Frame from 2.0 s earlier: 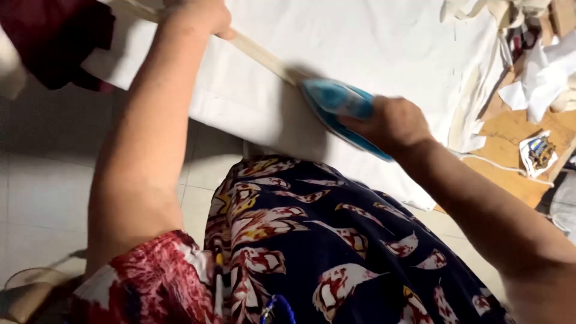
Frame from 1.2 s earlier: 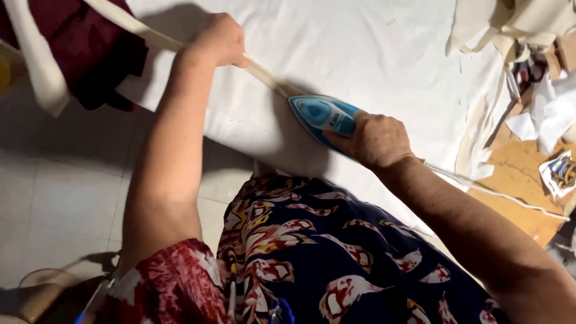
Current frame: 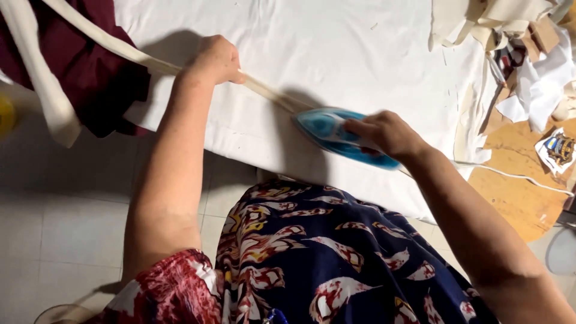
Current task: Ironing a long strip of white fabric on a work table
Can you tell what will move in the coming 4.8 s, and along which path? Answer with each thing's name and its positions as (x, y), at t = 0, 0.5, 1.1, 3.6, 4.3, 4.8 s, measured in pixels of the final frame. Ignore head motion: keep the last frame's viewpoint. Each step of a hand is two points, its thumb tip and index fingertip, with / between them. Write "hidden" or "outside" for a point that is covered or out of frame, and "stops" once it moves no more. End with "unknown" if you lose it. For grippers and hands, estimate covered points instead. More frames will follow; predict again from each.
blue and white steam iron: (344, 135) (424, 171) (519, 137) (449, 111) stops
long cream fabric strip: (250, 83) (257, 89) (302, 110) (369, 129) (287, 102) (328, 138)
left hand: (240, 81)/(236, 75) (240, 71)/(243, 53) (349, 162)/(359, 129) (426, 170)/(421, 145) (362, 155)/(367, 133) (418, 205)/(431, 174)
right hand: (347, 127)/(361, 150) (438, 161)/(442, 181) (529, 149)/(530, 148) unknown

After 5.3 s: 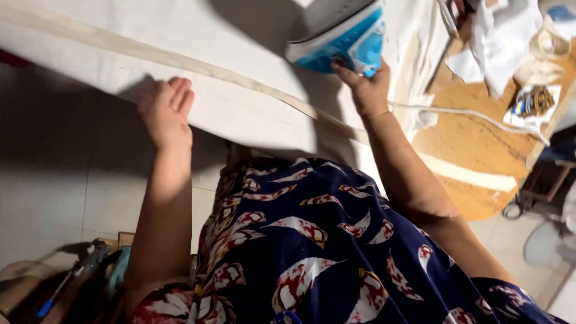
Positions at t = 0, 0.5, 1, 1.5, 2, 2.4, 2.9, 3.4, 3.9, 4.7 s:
blue and white steam iron: (340, 43) (398, 164) (369, 140) (327, 104) (297, 82) (286, 69) (282, 55) (281, 52) (297, 68) (335, 98)
long cream fabric strip: (216, 72) (218, 61) (226, 45) (220, 33) (209, 23) (202, 12) outside (194, 12) (226, 35) (240, 45)
left hand: (162, 78)/(169, 82) (153, 21)/(155, 33) outside/(152, 3) outside outside outside outside outside (204, 26)/(192, 8) (202, 32)/(192, 13)
right hand: (332, 71)/(349, 56) (395, 170)/(418, 175) (369, 155)/(395, 149) (328, 123)/(358, 116) (293, 96)/(330, 95) (280, 79)/(320, 80) (277, 72)/(315, 70) (279, 74)/(316, 70) (292, 84)/(328, 84) (332, 114)/(361, 121)

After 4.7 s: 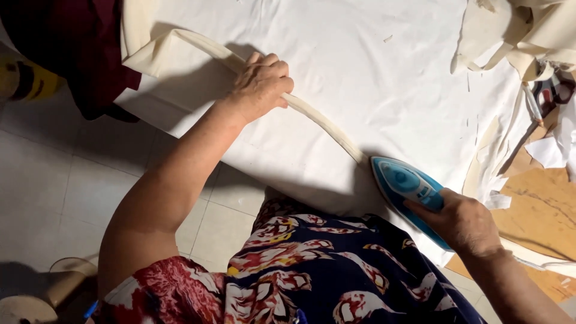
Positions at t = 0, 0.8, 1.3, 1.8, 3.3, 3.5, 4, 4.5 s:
blue and white steam iron: (414, 193) (390, 185) (429, 104) (488, 130) (492, 153) stops
long cream fabric strip: (315, 117) (319, 124) (326, 140) (364, 176) (437, 255) (444, 255) (453, 276) (455, 273)
left hand: (284, 105)/(280, 91) (290, 112)/(290, 108) (294, 128)/(293, 116) (329, 172)/(334, 158) (404, 259)/(410, 255) (413, 247)/(426, 250) (433, 282)/(443, 285) (444, 261)/(450, 275)
right hand: (407, 204)/(433, 211) (380, 202)/(413, 203) (423, 117)/(445, 129) (452, 163)/(471, 155) (477, 258)/(490, 255) (475, 267)/(481, 257) (483, 278)/(487, 271) (465, 277)/(465, 283)

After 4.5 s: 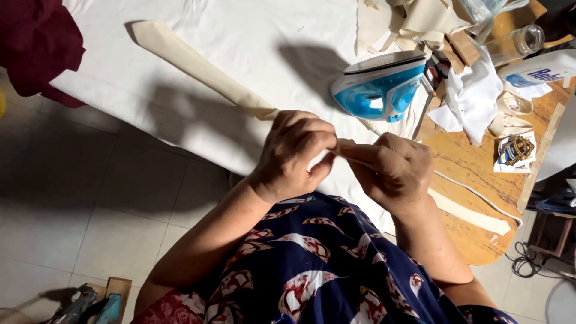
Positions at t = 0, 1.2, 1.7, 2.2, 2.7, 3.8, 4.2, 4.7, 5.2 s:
blue and white steam iron: (380, 86) (380, 86) (380, 86) (380, 86) (382, 77) (307, 130) (309, 131) (327, 147) (325, 115)
long cream fabric strip: (340, 147) (337, 139) (279, 128) (299, 125) (304, 129) (266, 99) (264, 98) (274, 105) (288, 119)
left hand: (334, 143)/(336, 147) (311, 143)/(310, 142) (237, 102)/(227, 95) (258, 86)/(248, 75) stops
right hand: (348, 149)/(347, 150) (364, 132)/(367, 133) (310, 147)/(309, 149) (355, 168)/(374, 192) (372, 105)/(381, 104) (297, 128)/(327, 132) (298, 126)/(326, 131) (318, 145)/(345, 149) (313, 105)/(338, 111)

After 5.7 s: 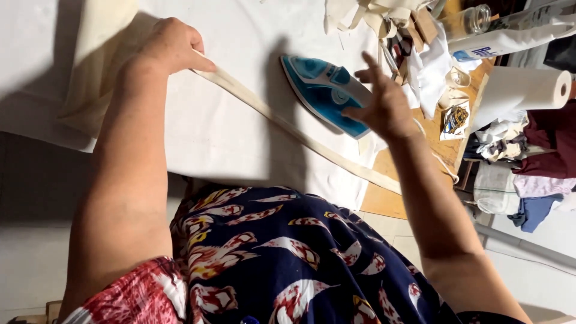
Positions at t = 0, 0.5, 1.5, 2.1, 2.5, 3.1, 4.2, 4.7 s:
blue and white steam iron: (328, 94) (325, 93) (318, 138) (271, 108) (252, 92) (230, 65) (191, 24) (179, 14)
long cream fabric strip: (265, 110) (265, 110) (260, 97) (227, 76) (215, 73) (193, 60) (180, 56) (172, 45)
left hand: (210, 69)/(199, 62) (208, 69)/(199, 61) (212, 70)/(202, 60) (204, 66)/(202, 60) (176, 50)/(179, 45) outside outside outside
right hand: (345, 115)/(368, 53) (336, 108)/(362, 52) (320, 139)/(324, 112) (261, 107)/(275, 86) (241, 95)/(255, 70) (218, 69)/(238, 44) (171, 19)/(201, 6) (163, 21)/outside

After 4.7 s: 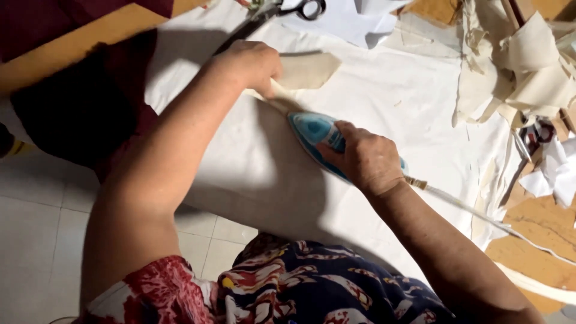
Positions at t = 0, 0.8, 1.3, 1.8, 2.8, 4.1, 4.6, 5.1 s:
blue and white steam iron: (331, 140) (338, 154) (365, 182) (446, 186) (463, 197) (440, 245) (401, 220) (385, 209)
long cream fabric strip: (284, 101) (290, 102) (290, 102) (356, 165) (433, 247) (371, 191) (342, 170) (336, 159)
left hand: (268, 98)/(263, 87) (292, 179)/(289, 164) (388, 245)/(381, 216) (376, 220)/(384, 215) (325, 187)/(333, 180) (329, 141)/(317, 141) (329, 146)/(318, 143) (332, 153)/(326, 151)
right hand: (321, 148)/(340, 122) (329, 157)/(351, 138) (357, 186)/(373, 163) (443, 207)/(470, 185) (516, 243)/(540, 230) (432, 254)/(456, 248) (390, 228)/(414, 219) (378, 210)/(402, 204)

